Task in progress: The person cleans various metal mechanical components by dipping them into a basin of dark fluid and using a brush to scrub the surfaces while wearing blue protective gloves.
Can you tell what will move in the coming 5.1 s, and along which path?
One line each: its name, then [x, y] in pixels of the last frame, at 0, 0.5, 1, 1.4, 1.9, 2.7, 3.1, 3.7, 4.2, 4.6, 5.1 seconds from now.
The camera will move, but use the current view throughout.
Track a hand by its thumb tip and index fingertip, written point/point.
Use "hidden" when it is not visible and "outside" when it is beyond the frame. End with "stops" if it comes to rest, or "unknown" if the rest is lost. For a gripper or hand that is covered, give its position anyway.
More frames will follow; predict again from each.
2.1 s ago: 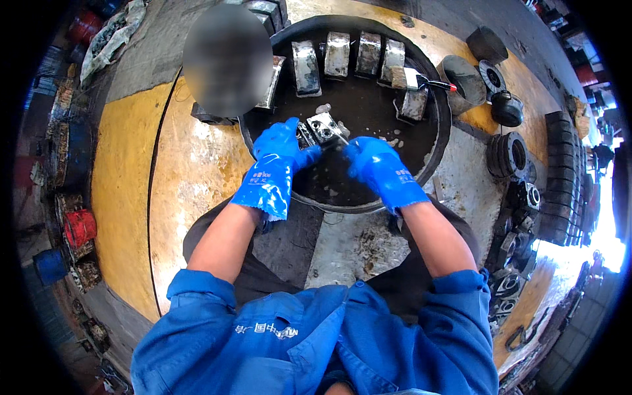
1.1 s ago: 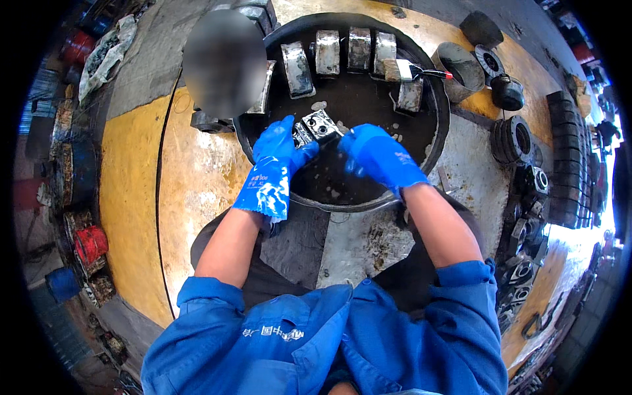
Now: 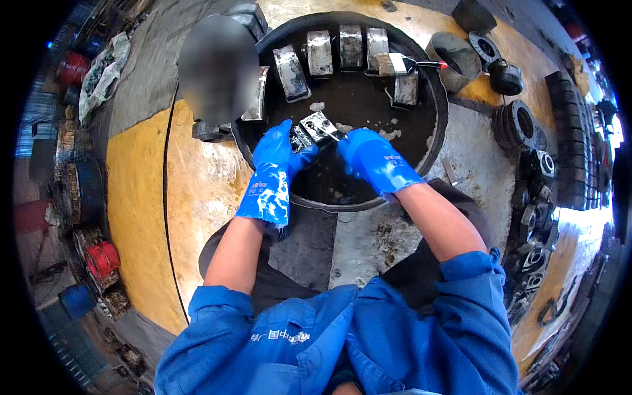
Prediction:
thin bent metal pick: [330, 135] [330, 138] [330, 138] [335, 133] [332, 136] [331, 138] [333, 137] [339, 128] [316, 145] [316, 147] [333, 128]
right hand: [343, 153]/[346, 154] [341, 151]/[344, 154] [340, 154]/[341, 156] [343, 152]/[345, 155] [345, 156]/[349, 156] [346, 152]/[349, 154] [349, 158]/[351, 156] [354, 147]/[356, 152] [334, 156]/[338, 158] [334, 161]/[339, 163] [344, 149]/[340, 155]

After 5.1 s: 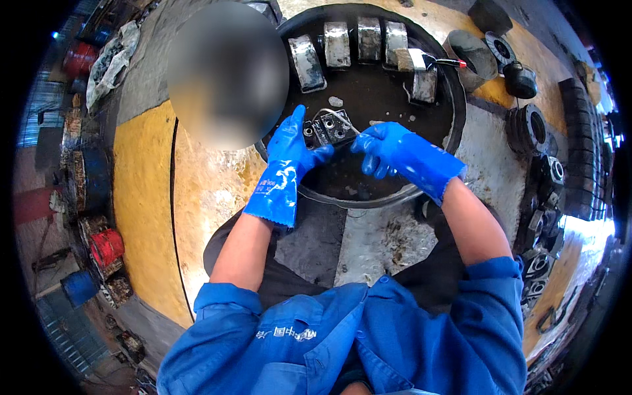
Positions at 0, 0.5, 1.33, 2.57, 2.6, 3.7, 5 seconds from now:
thin bent metal pick: [348, 123] [485, 64] [399, 92] [367, 135] [364, 131] [361, 130] [327, 141]
right hand: [359, 145]/[354, 151] [479, 89]/[470, 91] [416, 113]/[419, 119] [379, 148]/[381, 144] [378, 145]/[381, 143] [380, 148]/[379, 145] [341, 166]/[345, 170]

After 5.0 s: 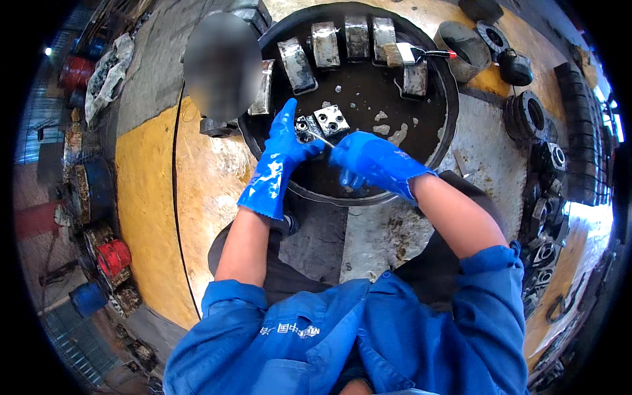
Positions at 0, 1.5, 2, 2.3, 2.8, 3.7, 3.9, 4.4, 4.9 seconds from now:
thin bent metal pick: [322, 139] [325, 147] [398, 95] [501, 85] hidden hidden hidden hidden hidden
paintbrush with red-tipped black handle: [416, 53] [416, 53] [416, 53] [416, 53] [416, 53] [413, 44] [398, 70] [376, 103] [359, 129]
left hand: [321, 146]/[291, 100] [320, 151]/[298, 107] [321, 140]/[293, 101] [323, 141]/[295, 103] [325, 145]/[297, 106] [326, 146]/[298, 110] [322, 147]/[297, 109] [322, 154]/[302, 111] [320, 154]/[295, 110]
right hand: [337, 163]/[342, 167] [339, 162]/[335, 169] [415, 95]/[408, 98] [511, 97]/[514, 97] [468, 85]/[469, 84] [440, 54]/[439, 51] [428, 87]/[427, 83] [378, 151]/[380, 151] [359, 141]/[359, 135]

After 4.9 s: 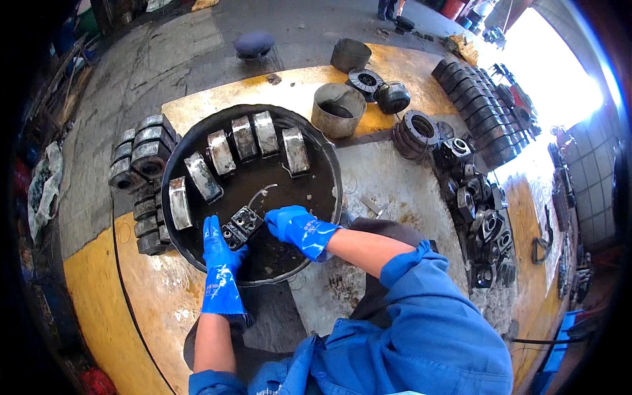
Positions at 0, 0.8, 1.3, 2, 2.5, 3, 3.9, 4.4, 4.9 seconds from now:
paintbrush with red-tipped black handle: [267, 218] [273, 229] [277, 236] [245, 216] [235, 217] [247, 209] [246, 223] [259, 211] [271, 204]
right hand: [271, 227]/[270, 222] [279, 235]/[268, 229] [277, 246]/[272, 241] [252, 192]/[247, 199] [238, 196]/[234, 200] [251, 197]/[248, 195] [258, 231]/[247, 225] [266, 220]/[257, 213] [274, 213]/[266, 204]

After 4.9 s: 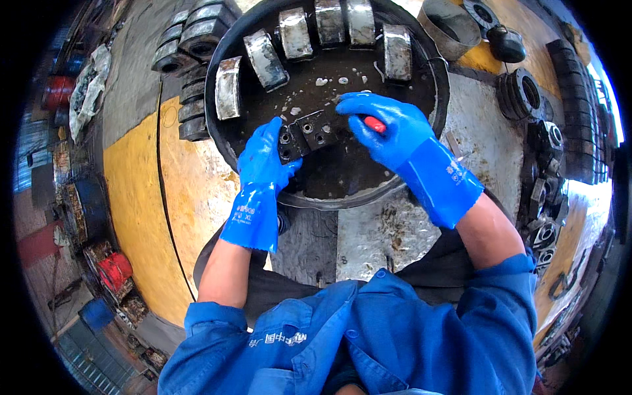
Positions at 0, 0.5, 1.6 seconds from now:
metal block with drilled holes: [306, 135] [319, 130] hidden
paintbrush with red-tipped black handle: [353, 111] [350, 103] [394, 53]
left hand: [296, 161]/[276, 119] [306, 156]/[289, 104] [376, 104]/[371, 101]
right hand: [352, 123]/[344, 108] [346, 109]/[339, 95] [389, 50]/[385, 40]

